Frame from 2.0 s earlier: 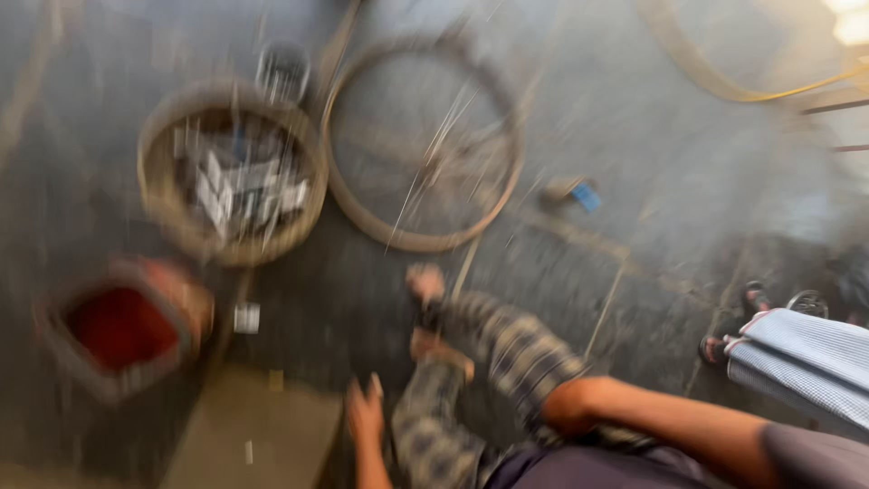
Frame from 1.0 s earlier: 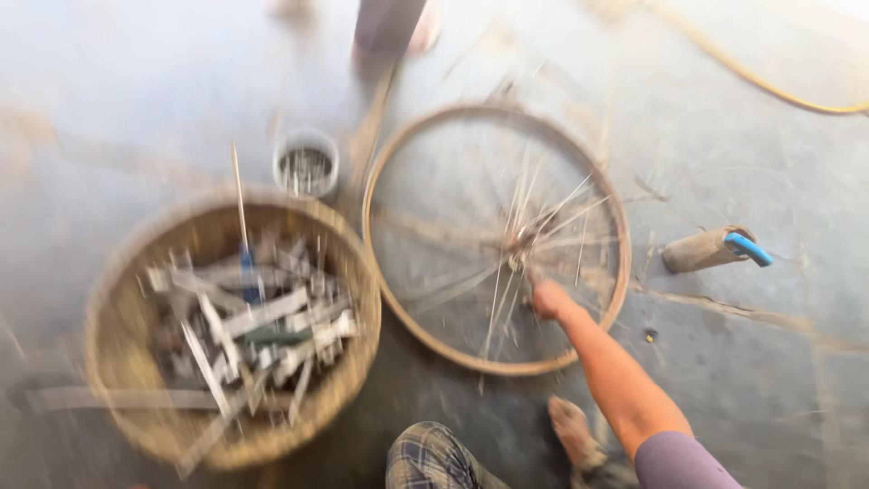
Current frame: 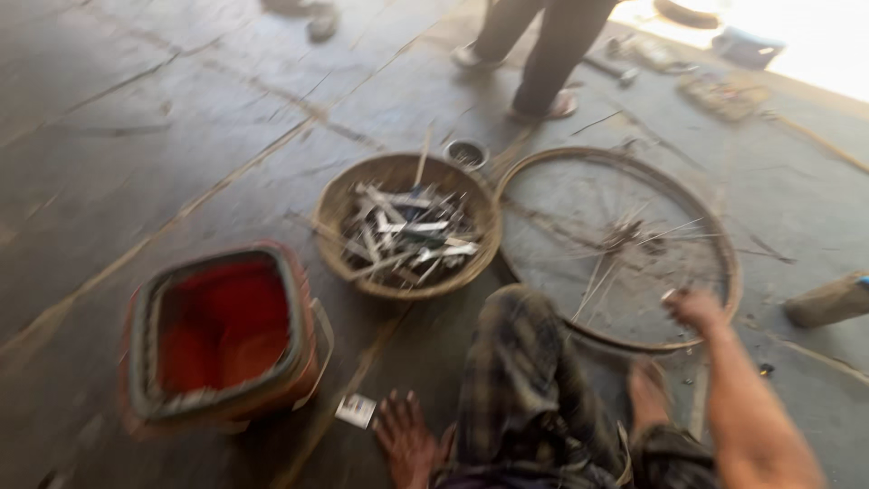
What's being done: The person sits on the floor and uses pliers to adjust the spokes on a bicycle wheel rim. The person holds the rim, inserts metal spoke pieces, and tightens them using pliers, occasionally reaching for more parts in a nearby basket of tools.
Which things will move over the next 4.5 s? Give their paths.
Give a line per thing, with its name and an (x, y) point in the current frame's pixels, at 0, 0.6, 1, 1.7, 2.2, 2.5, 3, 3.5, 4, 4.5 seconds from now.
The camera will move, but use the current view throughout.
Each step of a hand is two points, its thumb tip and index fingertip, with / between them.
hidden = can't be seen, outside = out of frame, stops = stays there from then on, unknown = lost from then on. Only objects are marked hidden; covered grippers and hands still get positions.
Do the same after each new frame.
rusty spoked bicycle wheel: (615, 250) (615, 250) (607, 274) (605, 267) (614, 267) (607, 268) (596, 270) (602, 258) stops
round metal spoke key: (669, 296) hidden hidden (670, 370) (697, 380) (697, 359) (659, 380) (652, 378) (662, 368) (648, 383)
left hand: (452, 424)/(407, 395) (431, 449)/(405, 425) (579, 295)/(573, 281) (606, 367)/(607, 354) (622, 347)/(621, 345) (630, 313)/(631, 314) (640, 355)/(637, 351) (626, 347)/(622, 343) stops
right hand: (655, 294)/(662, 299) (733, 280)/(727, 270) (717, 343)/(706, 329) (670, 361)/(669, 355) (714, 362)/(701, 375) (717, 360)/(704, 360) (669, 382)/(665, 377) (664, 378)/(654, 370) (669, 366)/(662, 360) (649, 385)/(642, 377)

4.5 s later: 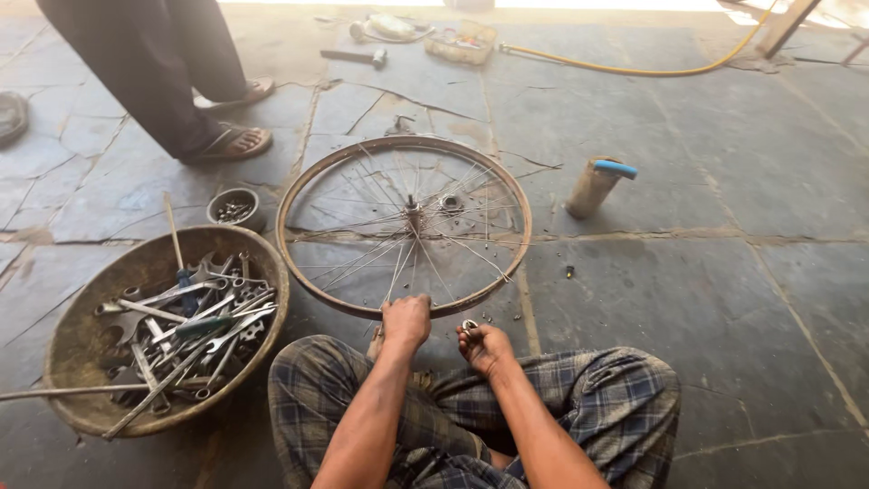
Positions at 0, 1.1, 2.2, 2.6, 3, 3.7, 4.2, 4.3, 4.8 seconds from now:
rusty spoked bicycle wheel: (405, 227) (408, 227) (425, 227) (407, 241) (405, 248) (391, 217) stops
left hand: (420, 309)/(425, 309) (466, 319)/(470, 324) (466, 314)/(473, 323) (463, 322)/(472, 340) (471, 339)/(480, 353) (469, 310)/(480, 314) (472, 299)/(492, 312) (471, 298)/(491, 310) (463, 298)/(481, 312)
right hand: (471, 330)/(465, 325) (477, 317)/(453, 326) (467, 337)/(468, 310) (465, 348)/(461, 340) (472, 357)/(473, 353) (481, 304)/(466, 338) (487, 311)/(460, 337) (490, 311)/(468, 334) (462, 322)/(469, 315)

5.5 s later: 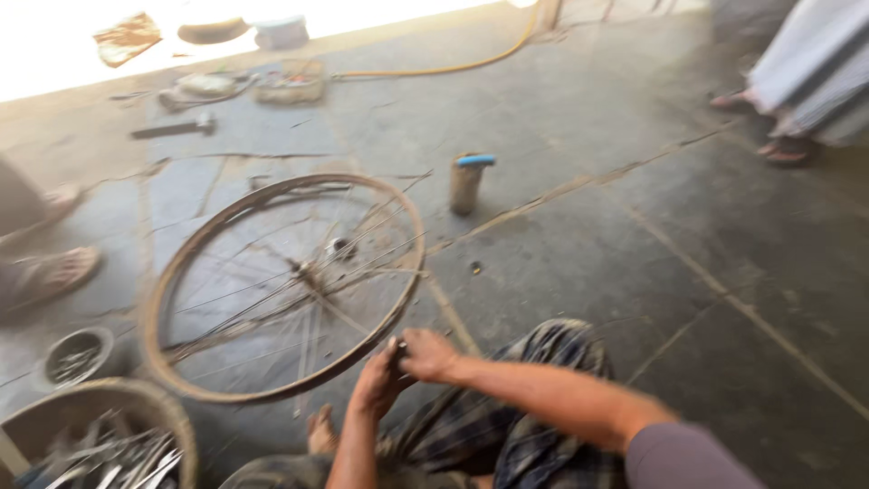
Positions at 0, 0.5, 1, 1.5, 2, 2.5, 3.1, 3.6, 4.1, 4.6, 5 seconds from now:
rusty spoked bicycle wheel: (284, 288) (264, 285) (275, 284) (272, 295) (276, 291) (278, 286) (282, 290) (289, 308) (279, 296) (273, 291) (280, 285)
round metal spoke key: (399, 349) (392, 354) (401, 352) (390, 361) (399, 361) (395, 356) (421, 344) (443, 336) (397, 397) hidden hidden
loose thin metal spoke: hidden hidden hidden hidden hidden hidden hidden (358, 351) (350, 341) (423, 364) (406, 368)
left hand: (388, 342)/(408, 342) (384, 339)/(399, 342) (387, 364)/(381, 347) (387, 377)/(392, 353) (388, 359)/(389, 352) (380, 359)/(394, 330) (389, 371)/(391, 364) (356, 378)/(350, 368) (353, 368)/(352, 366) (343, 351)/(346, 335) (351, 343)/(355, 344)
right hand: (405, 356)/(404, 341) (402, 342)/(393, 351) (399, 355)/(405, 358) (391, 362)/(396, 357) (400, 340)/(397, 377) (386, 365)/(396, 367) (422, 341)/(412, 337) (442, 317)/(435, 320) (375, 381)/(380, 393) (466, 368)/(473, 374) (460, 363)/(472, 372)

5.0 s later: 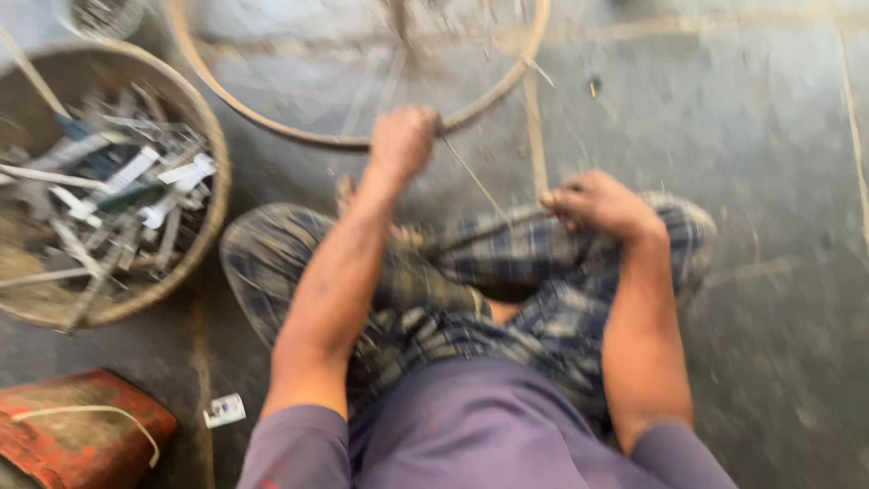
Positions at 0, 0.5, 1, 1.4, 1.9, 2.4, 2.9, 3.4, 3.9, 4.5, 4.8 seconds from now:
rusty spoked bicycle wheel: (360, 11) (359, 16) outside outside (371, 7) (374, 25) (377, 27) (396, 4) (380, 2) stops
round metal spoke key: hidden hidden (468, 201) (481, 193) (498, 183) (465, 153) (460, 159) (480, 151) (489, 144) (508, 124) (475, 159)
loose thin metal spoke: (475, 177) (446, 167) (449, 169) (494, 230) (473, 221) (474, 231) (464, 229) (468, 229) (464, 227) (465, 215) (466, 219)
left hand: (426, 126)/(430, 128) (437, 115)/(443, 112) (441, 121)/(448, 110) (439, 119)/(444, 114) (444, 117)/(449, 114) (445, 138)/(443, 126) (385, 172)/(365, 165) (414, 132)/(423, 146) (437, 154)/(446, 163) (442, 154)/(440, 160) (439, 150)/(439, 157)
right hand: (545, 199)/(552, 214) (464, 252)/(460, 242) (454, 173)/(451, 174) (474, 205)/(483, 216) (484, 151)/(476, 160) (476, 109)/(454, 122) (466, 110)/(446, 130) (492, 113)/(479, 122) (488, 103)/(481, 117) (512, 118)/(509, 108) (473, 153)/(466, 145)

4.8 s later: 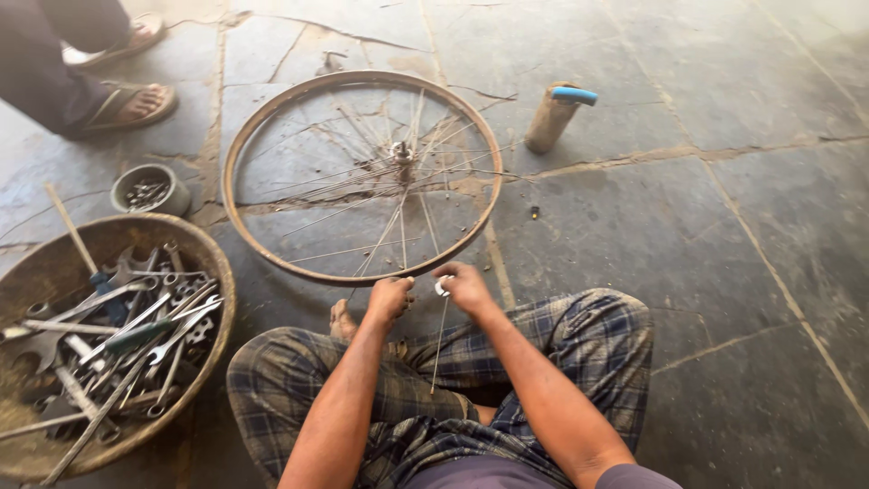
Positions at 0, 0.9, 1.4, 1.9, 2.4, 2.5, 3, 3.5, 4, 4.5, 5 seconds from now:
round metal spoke key: (443, 285) (413, 300) (431, 297) (439, 287) (445, 289) (441, 291) (441, 278) (438, 279) (437, 293) (433, 280) (437, 287)
loose thin metal spoke: (440, 340) (426, 365) (427, 354) (430, 351) (432, 345) (430, 345) (431, 349) stops
left hand: (412, 279)/(412, 286) (418, 270)/(420, 281) (418, 262)/(428, 267) (416, 256)/(431, 263) (410, 251)/(428, 251) (407, 249)/(426, 248) stops
right hand: (440, 280)/(434, 274) (422, 294)/(417, 291) (437, 297)/(437, 285) (445, 282)/(440, 274) (444, 291)/(444, 280) (446, 295)/(444, 291) (451, 275)/(441, 275) (444, 285)/(436, 278) (449, 278)/(432, 285) (434, 268)/(434, 278) (435, 279)/(432, 283)

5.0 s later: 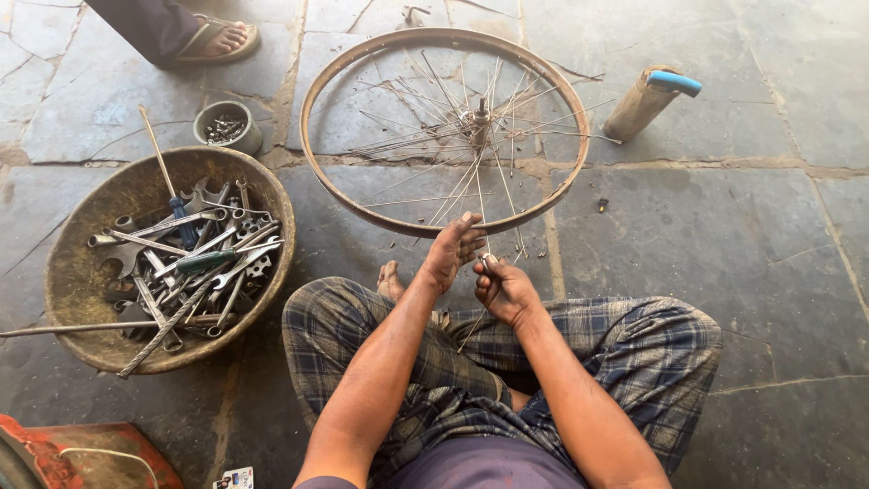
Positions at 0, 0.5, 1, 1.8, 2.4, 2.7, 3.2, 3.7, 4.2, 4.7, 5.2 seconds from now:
rusty spoked bicycle wheel: (444, 132) (445, 136) (444, 142) (442, 153) (442, 151) (441, 152) (449, 136) (448, 144) (457, 145) (455, 148) (445, 133)
round metal spoke key: (489, 264) (492, 268) (487, 268) (484, 265) (484, 270) (485, 273) (493, 268) (497, 269) (502, 274) (502, 261) (514, 267)
left hand: (463, 218)/(478, 218) (461, 218)/(474, 217) (455, 214)/(473, 214) (459, 217)/(475, 217) (461, 219)/(475, 220) (458, 219)/(473, 218) (484, 256)/(481, 257) (499, 263)/(503, 265) (498, 262)/(510, 265) (479, 243)/(501, 272) (488, 248)/(499, 254)
right hand: (488, 255)/(484, 258) (489, 268)/(491, 264) (487, 266)/(484, 263) (487, 271)/(488, 257) (492, 268)/(484, 260) (488, 274)/(485, 268) (489, 269)/(501, 257) (510, 273)/(503, 273) (523, 260)/(489, 284) (500, 259)/(503, 265) (527, 257)/(515, 259)

